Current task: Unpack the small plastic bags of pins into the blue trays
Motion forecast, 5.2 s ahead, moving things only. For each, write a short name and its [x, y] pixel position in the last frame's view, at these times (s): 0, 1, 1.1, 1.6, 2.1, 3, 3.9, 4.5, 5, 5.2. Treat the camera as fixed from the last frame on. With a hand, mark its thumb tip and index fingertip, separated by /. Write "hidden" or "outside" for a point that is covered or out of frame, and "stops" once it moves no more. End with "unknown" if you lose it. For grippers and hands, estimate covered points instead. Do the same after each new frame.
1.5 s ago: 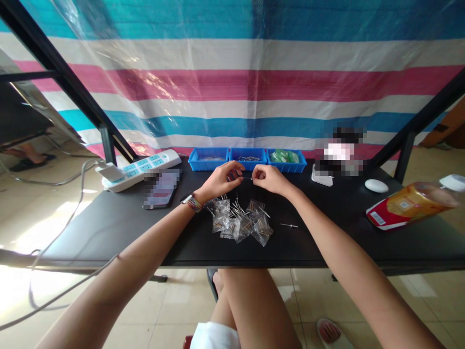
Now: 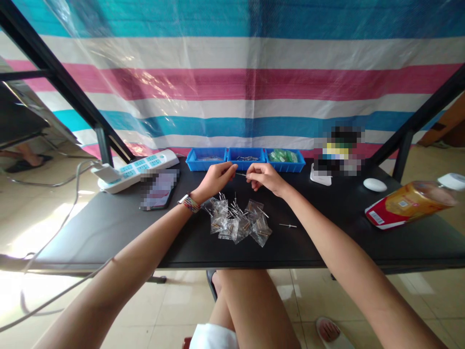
thin metal pin: hidden [239, 193] [239, 186] [243, 173] [243, 168] [243, 171] hidden hidden hidden hidden
small clear plastic bag: [254, 208] [254, 208] [254, 208] [254, 208] [254, 208] [254, 208] [251, 202] [249, 187] [243, 180] [243, 179]
left hand: [237, 166]/[231, 179] [235, 166]/[230, 181] [236, 167]/[230, 180] [244, 177]/[239, 177] [240, 168]/[235, 177] [241, 169]/[235, 180] [238, 169]/[234, 181] [240, 171]/[236, 180] [246, 178]/[240, 179] [244, 176]/[238, 179]
right hand: [242, 177]/[248, 178] [244, 192]/[242, 193] [244, 189]/[240, 187] [241, 173]/[246, 170] [245, 169]/[247, 166] [245, 169]/[249, 169] [250, 203]/[253, 201] [241, 190]/[248, 183] [243, 174]/[248, 174] [242, 173]/[247, 173]

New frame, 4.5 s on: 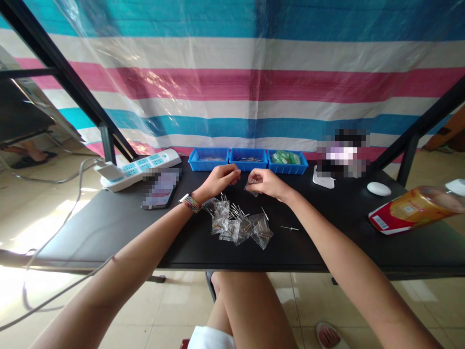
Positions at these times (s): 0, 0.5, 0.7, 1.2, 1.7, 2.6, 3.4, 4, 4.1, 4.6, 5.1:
small clear plastic bag: [252, 188] [247, 180] [246, 180] [244, 179] [240, 173] [210, 156] hidden hidden hidden hidden hidden
left hand: [243, 171]/[239, 180] [249, 179]/[243, 180] [247, 177]/[241, 179] [246, 173]/[240, 179] [242, 165]/[238, 183] [212, 156]/[213, 149] [240, 167]/[238, 176] [242, 175]/[238, 175] [242, 175]/[238, 174] [242, 174]/[238, 176] [238, 171]/[236, 170]
right hand: [243, 190]/[250, 184] [246, 175]/[251, 174] [245, 174]/[250, 174] [243, 174]/[247, 174] [244, 173]/[244, 174] [240, 196]/[226, 200] [246, 177]/[250, 171] [248, 173]/[253, 173] [248, 174]/[253, 173] [249, 174]/[253, 173] [251, 168]/[255, 166]

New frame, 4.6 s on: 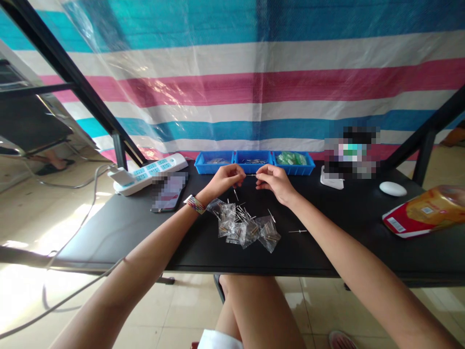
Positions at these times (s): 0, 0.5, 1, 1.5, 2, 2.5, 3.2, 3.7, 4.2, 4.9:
thin metal pin: [236, 195] [236, 195] [236, 195] [245, 180] [248, 174] [250, 175] [259, 164] hidden hidden hidden
thin metal pin: hidden hidden hidden hidden hidden hidden hidden [240, 204] [240, 200] [248, 175]
left hand: [248, 176]/[243, 178] [243, 173]/[241, 173] [240, 171]/[239, 171] [243, 172]/[241, 176] [244, 175]/[243, 178] [247, 177]/[244, 181] [239, 169]/[237, 170] [239, 170]/[238, 171] [240, 170]/[239, 171] [247, 174]/[243, 180]
right hand: [254, 176]/[259, 175] [256, 170]/[260, 168] [247, 193]/[232, 198] [249, 185]/[249, 179] [249, 175]/[253, 177] [250, 175]/[256, 174] [260, 167]/[259, 165] [244, 203]/[241, 204] [244, 198]/[242, 199] [249, 175]/[253, 175]

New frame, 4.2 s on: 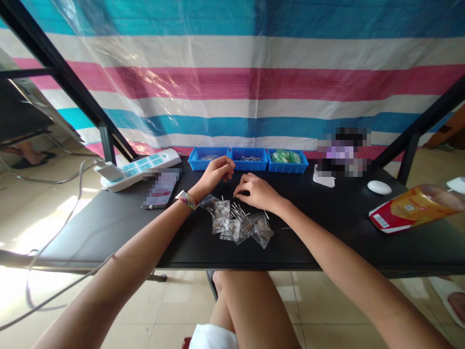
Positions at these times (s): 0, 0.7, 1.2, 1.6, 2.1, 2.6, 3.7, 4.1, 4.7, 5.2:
thin metal pin: [234, 198] [243, 172] [244, 171] [245, 173] [243, 171] hidden hidden hidden hidden hidden
thin metal pin: hidden hidden hidden hidden hidden hidden [236, 178] [243, 171] stops
left hand: [234, 168]/[233, 169] [241, 172]/[237, 178] [241, 167]/[236, 177] [243, 173]/[237, 175] [240, 172]/[236, 171] [232, 164]/[230, 164] [236, 168]/[234, 173] [243, 172]/[235, 177] [241, 168]/[233, 177] [242, 171]/[236, 173]
right hand: [238, 195]/[236, 197] [243, 173]/[248, 172] [247, 173]/[251, 168] [250, 171]/[252, 170] [248, 173]/[250, 172] [244, 178]/[239, 176] [241, 181]/[240, 182] [242, 173]/[245, 172] [244, 170]/[250, 166] [247, 173]/[250, 171]

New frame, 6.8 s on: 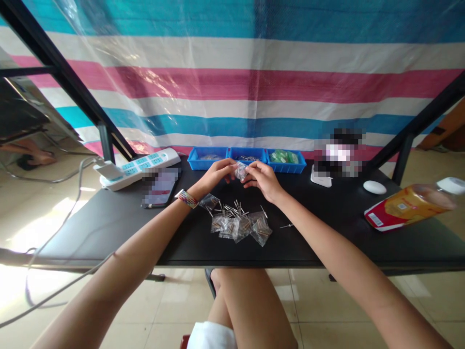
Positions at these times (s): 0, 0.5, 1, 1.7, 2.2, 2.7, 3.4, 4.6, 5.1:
small clear plastic bag: [240, 172] [242, 168] [239, 164] [212, 157] hidden hidden hidden hidden hidden
thin metal pin: hidden hidden hidden [238, 203] [241, 174] [243, 171] [242, 172] hidden hidden
left hand: [239, 169]/[237, 170] [243, 171]/[232, 182] [236, 164]/[232, 171] [216, 154]/[216, 147] [237, 166]/[233, 179] [242, 172]/[236, 176] [241, 173]/[234, 176] [233, 165]/[232, 167] [236, 169]/[234, 171]
right hand: [243, 167]/[248, 172] [241, 171]/[244, 171] [247, 174]/[242, 167] [241, 199]/[239, 201] [244, 178]/[246, 173] [244, 173]/[248, 171] [242, 173]/[248, 172] [243, 203]/[239, 205] [250, 196]/[247, 195]

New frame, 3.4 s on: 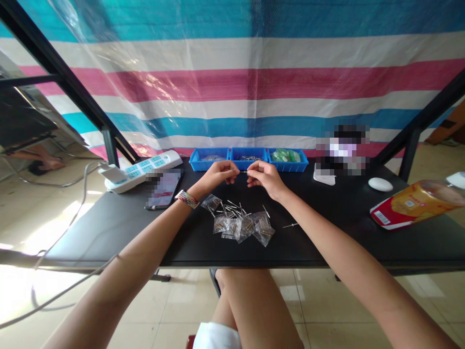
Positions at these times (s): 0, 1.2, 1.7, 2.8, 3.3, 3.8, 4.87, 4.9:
thin metal pin: hidden [240, 206] [245, 197] [244, 169] [244, 170] [249, 163] hidden hidden
small clear plastic bag: [211, 204] [211, 204] [211, 204] [211, 204] [211, 204] [211, 204] [226, 185] [227, 185]
left hand: [242, 172]/[236, 176] [234, 165]/[233, 167] [237, 168]/[236, 171] [242, 170]/[236, 174] [242, 171]/[236, 174] [232, 160]/[231, 166] stops
right hand: [243, 173]/[249, 172] [245, 203]/[241, 205] [252, 195]/[249, 195] [246, 170]/[251, 170] [247, 171]/[250, 169] [251, 165]/[255, 163] [231, 196]/[222, 192] [232, 195]/[223, 191]

